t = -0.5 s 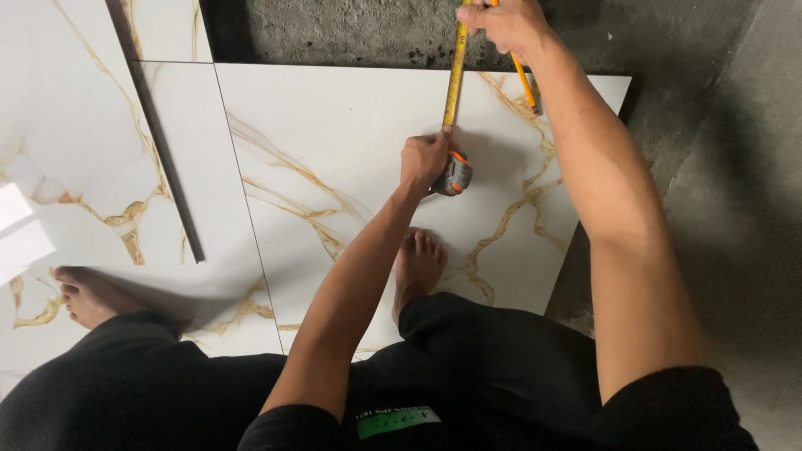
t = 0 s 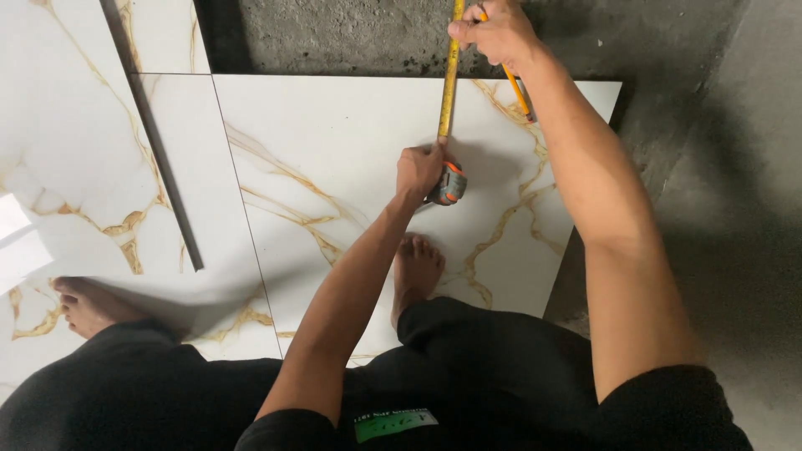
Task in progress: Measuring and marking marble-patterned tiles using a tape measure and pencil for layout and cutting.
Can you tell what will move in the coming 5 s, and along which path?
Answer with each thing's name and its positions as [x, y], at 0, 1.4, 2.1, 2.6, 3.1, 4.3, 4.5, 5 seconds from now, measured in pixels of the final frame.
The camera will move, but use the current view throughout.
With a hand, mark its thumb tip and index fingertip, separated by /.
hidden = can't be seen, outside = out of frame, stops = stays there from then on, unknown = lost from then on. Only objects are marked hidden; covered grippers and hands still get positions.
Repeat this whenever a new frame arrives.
grey and orange tape measure with yellow blade: [449, 182] [451, 177] [453, 177] [449, 177] [452, 158] [435, 154] [372, 159] [115, 269]
orange pencil: [513, 79] [514, 71] [514, 70] [513, 67] [512, 66] [504, 62] [467, 54] [219, 162]
left hand: [441, 138]/[452, 165] [445, 129]/[454, 159] [444, 128]/[455, 157] [441, 107]/[461, 154] [444, 77]/[465, 129] [429, 79]/[439, 128] [372, 80]/[381, 102] [87, 207]/[115, 222]
right hand: [451, 27]/[464, 37] [451, 13]/[463, 20] [453, 13]/[465, 20] [454, 12]/[467, 20] [453, 11]/[467, 23] [441, 7]/[461, 23] [403, 3]/[420, 33] [130, 128]/[183, 156]

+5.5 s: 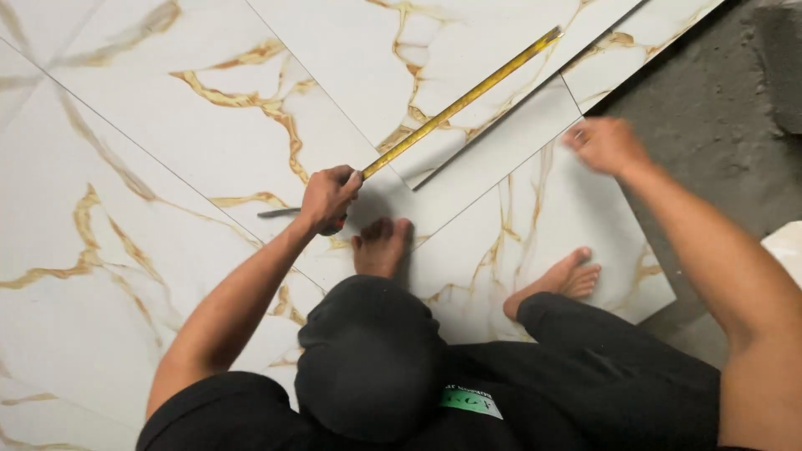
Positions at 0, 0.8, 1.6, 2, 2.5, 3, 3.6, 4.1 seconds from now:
grey and orange tape measure with yellow blade: [335, 223] [382, 230] [381, 229] [381, 227] [378, 229] [377, 224] stops
orange pencil: [594, 148] [595, 87] [590, 87] [593, 86] [594, 87] [593, 89] [593, 83] [599, 90]
left hand: [360, 174]/[356, 187] [394, 182]/[391, 197] [392, 181]/[393, 186] [392, 182]/[394, 183] [396, 181]/[396, 184] [400, 179]/[397, 178] [399, 177]/[400, 184] [400, 178]/[400, 184]
right hand: [564, 137]/[569, 136] [564, 35]/[564, 30] [559, 35]/[564, 32] [562, 35]/[567, 32] [564, 42]/[567, 39] [564, 48]/[570, 47] [570, 50]/[571, 49] [572, 56]/[575, 56]

